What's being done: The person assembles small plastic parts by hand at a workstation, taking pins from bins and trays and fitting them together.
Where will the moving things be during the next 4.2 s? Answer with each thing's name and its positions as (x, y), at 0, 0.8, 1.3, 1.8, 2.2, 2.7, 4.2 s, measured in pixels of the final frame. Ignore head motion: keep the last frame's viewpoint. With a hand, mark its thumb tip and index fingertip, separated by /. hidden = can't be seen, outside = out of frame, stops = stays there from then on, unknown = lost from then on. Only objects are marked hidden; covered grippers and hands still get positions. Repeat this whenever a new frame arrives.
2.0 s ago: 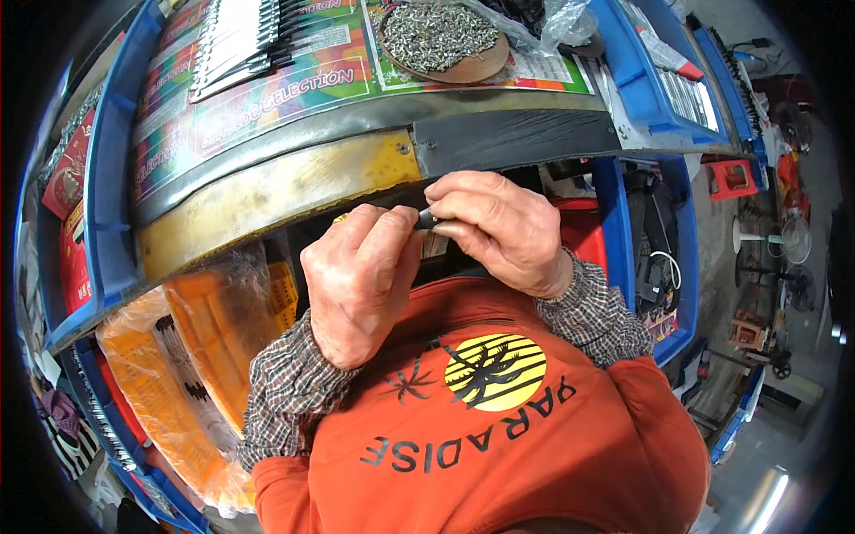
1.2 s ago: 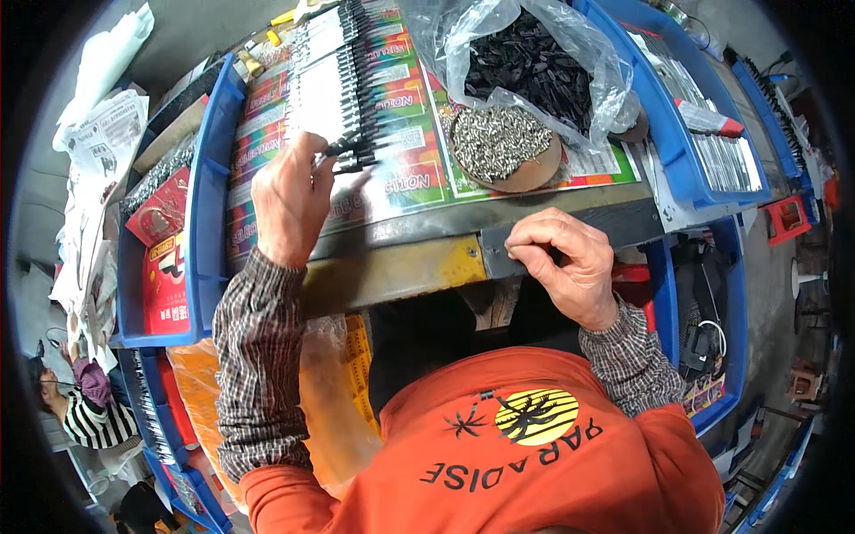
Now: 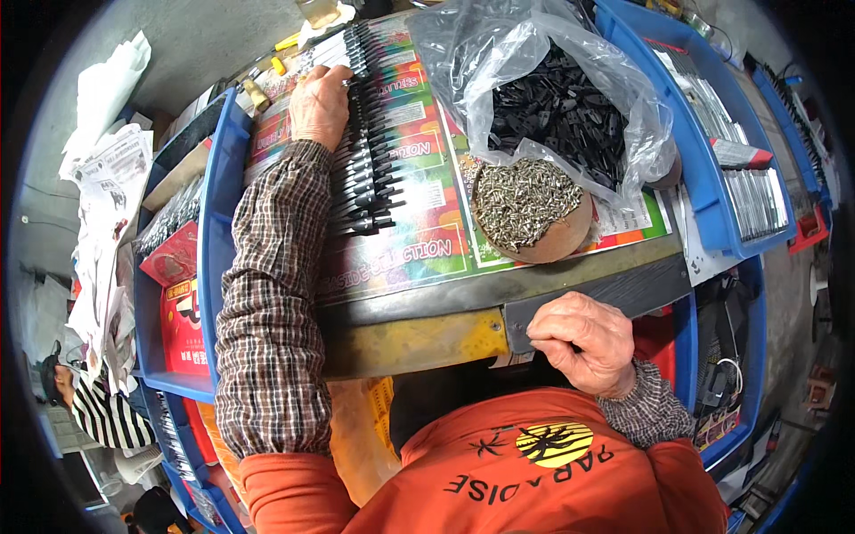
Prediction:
left hand: (341, 85)/(349, 72) (227, 136)/(226, 143) (222, 288)/(214, 286) (232, 259)/(227, 259) (235, 256)/(223, 256) (211, 252)/(205, 243) (323, 262)/(322, 258)
right hand: (535, 339)/(537, 327) (552, 311)/(554, 305) (556, 291)/(557, 288) unknown

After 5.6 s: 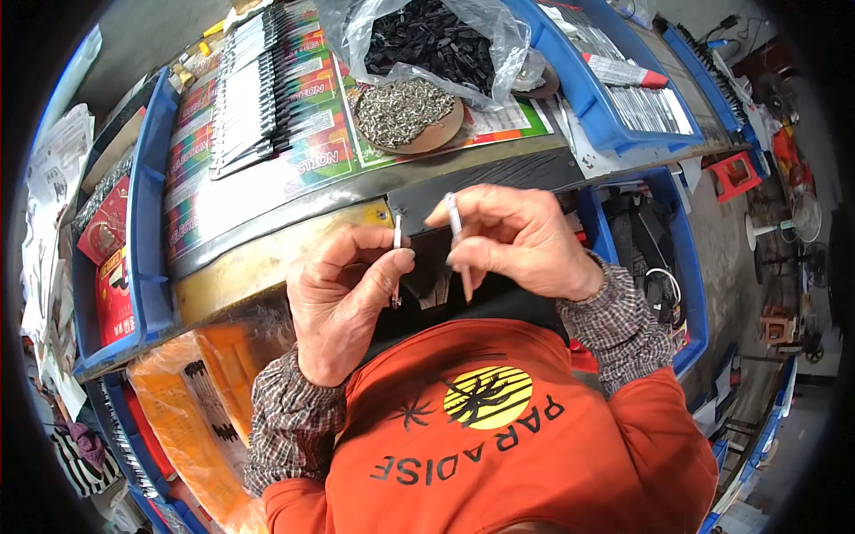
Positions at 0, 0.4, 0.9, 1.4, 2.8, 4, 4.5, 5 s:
silver metal compass leg: (458, 240) (419, 251) (419, 253) (418, 251) (403, 240) (391, 241) (401, 254) (407, 265)
black plastic compass head: hidden hidden hidden hidden hidden (478, 77) (449, 203) (435, 233)
left hand: (405, 256)/(403, 244) (405, 254)/(406, 240) (408, 257)/(413, 244) (409, 254)/(419, 244) (400, 247)/(395, 231) (384, 249)/(382, 234) (394, 262)/(393, 246) (398, 273)/(398, 258)
right hand: (455, 255)/(433, 219) (415, 270)/(394, 222) (414, 273)/(397, 223) (415, 269)/(396, 215) (439, 182)/(437, 174) (472, 84)/(474, 69) (458, 214)/(450, 188) (450, 228)/(435, 215)

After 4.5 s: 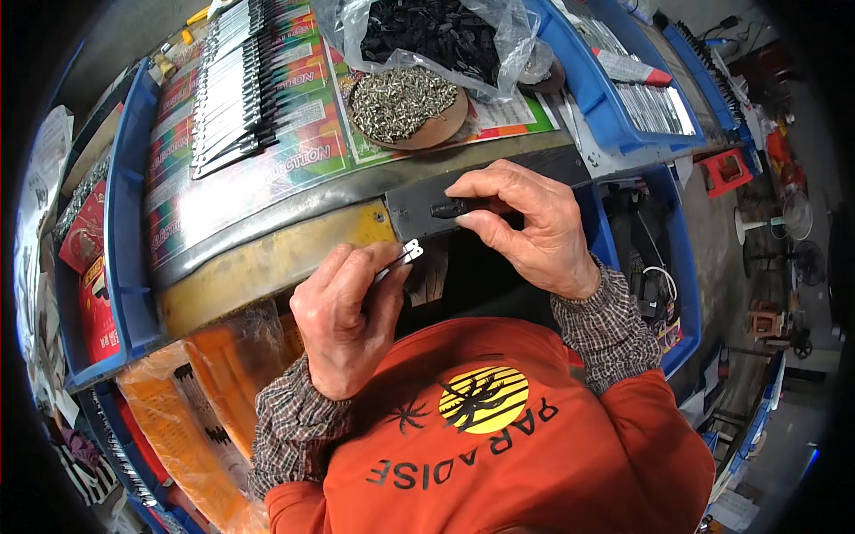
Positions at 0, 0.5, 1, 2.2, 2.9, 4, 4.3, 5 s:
silver metal compass leg: (398, 258) (405, 270) (408, 273) (422, 305) (421, 312) (410, 290) hidden hidden
silver metal compass leg: (402, 263) (409, 275) (412, 278) (425, 308) (423, 315) (412, 295) hidden hidden
black plastic compass head: (454, 208) (439, 242) (436, 254) (438, 296) (436, 305) (426, 284) (398, 271) (383, 269)
left hand: (394, 271)/(394, 255) (399, 283)/(399, 268) (404, 287)/(402, 271) (418, 310)/(420, 294) (419, 317)/(418, 305) (409, 295)/(408, 285) (381, 289)/(377, 273) (366, 290)/(362, 273)
right hand: (463, 219)/(456, 192) (456, 237)/(440, 223) (449, 242)/(438, 236) (441, 304)/(435, 282) (439, 312)/(433, 296) (441, 282)/(434, 256) (448, 167)/(445, 146) (438, 157)/(433, 120)

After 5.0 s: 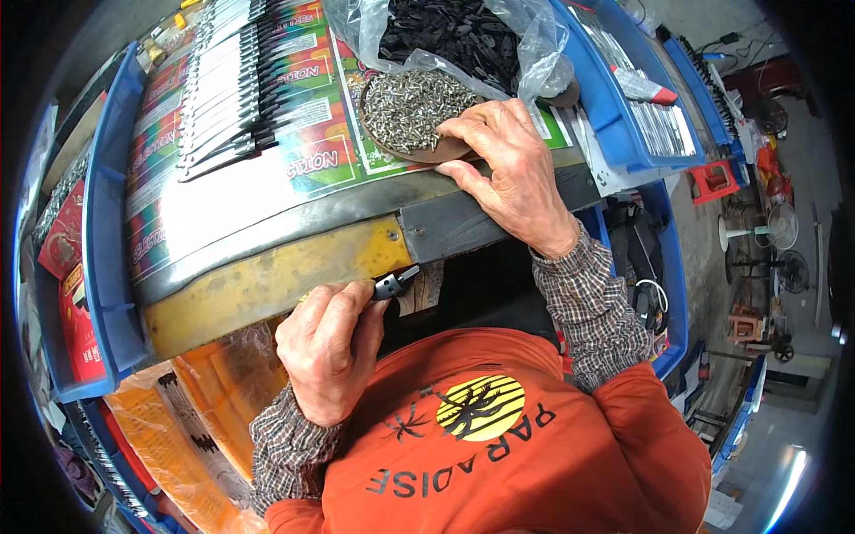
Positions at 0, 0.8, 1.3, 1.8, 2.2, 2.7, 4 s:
black plastic compass head: (389, 286) (393, 285) (399, 287) (414, 302) (413, 301) (412, 285) (395, 283)
left hand: (369, 307)/(368, 291) (374, 304)/(373, 290) (380, 307)/(375, 293) (400, 317)/(399, 302) (401, 316)/(402, 299) (396, 303)/(395, 288) (377, 306)/(372, 292)
right hand: (447, 166)/(447, 127) (437, 164)/(450, 148) (446, 187)/(448, 178) (423, 291)/(428, 279) (422, 294)/(427, 285) (445, 253)/(448, 237) (433, 203)/(438, 195)

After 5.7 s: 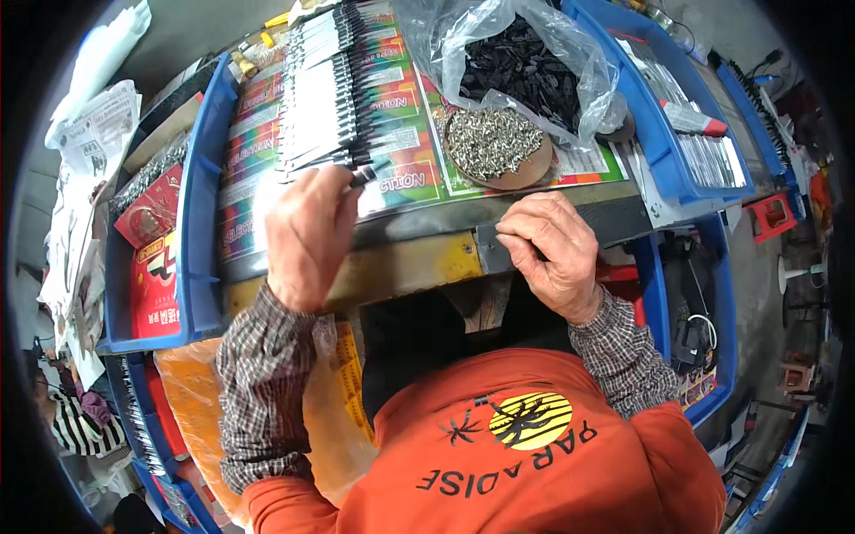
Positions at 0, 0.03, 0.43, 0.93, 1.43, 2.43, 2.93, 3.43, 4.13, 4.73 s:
black plastic compass head: (363, 175) (350, 163) (325, 84) (334, 59) (338, 54) hidden hidden hidden hidden hidden
silver metal compass leg: hidden hidden hidden hidden hidden hidden (197, 240) hidden hidden (240, 181)
left hand: (351, 197)/(346, 186) (340, 184)/(334, 171) (310, 94)/(309, 83) (322, 66)/(324, 56) (324, 60)/(328, 51) (175, 166)/(172, 163) (194, 247)/(183, 245) (175, 236)/(174, 218) (145, 206)/(142, 194) (235, 202)/(237, 180)
right hand: (499, 240)/(505, 225) (499, 240)/(505, 224) (495, 251)/(497, 237) (491, 262)/(491, 247) (491, 267)/(493, 248) (507, 234)/(507, 227) (510, 226)/(507, 221) (546, 240)/(552, 238) (679, 229)/(680, 227) (682, 144)/(680, 140)

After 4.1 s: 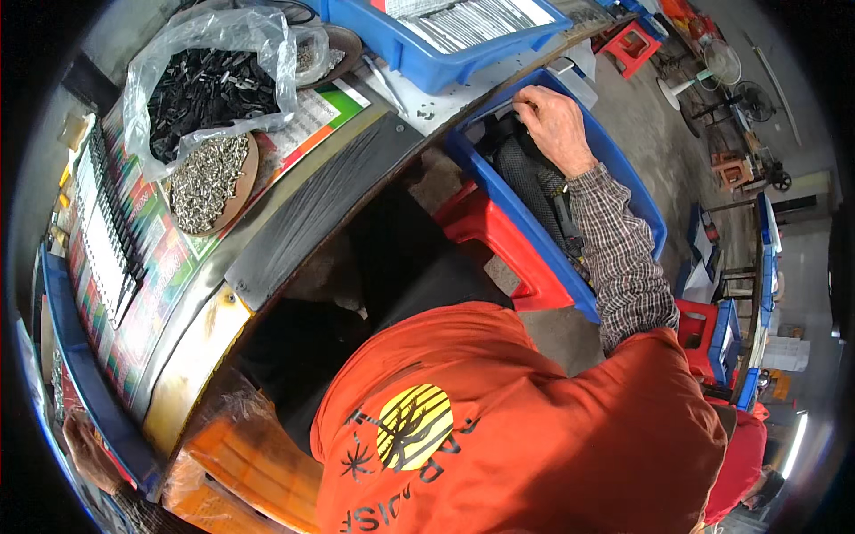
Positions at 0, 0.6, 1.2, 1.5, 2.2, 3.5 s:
silver metal compass leg: hidden (98, 364) (143, 341) (155, 335) (173, 331) (204, 323)
left hand: (77, 421)/(69, 411) (107, 383)/(96, 365) (146, 364)/(143, 346) (152, 359)/(150, 340) (174, 352)/(169, 336) (210, 346)/(201, 329)
right hand: (518, 103)/(519, 101) (464, 14)/(460, 11) (410, 28)/(405, 23) (403, 13)/(393, 9) (385, 2)/(388, 2) (408, 25)/(395, 22)

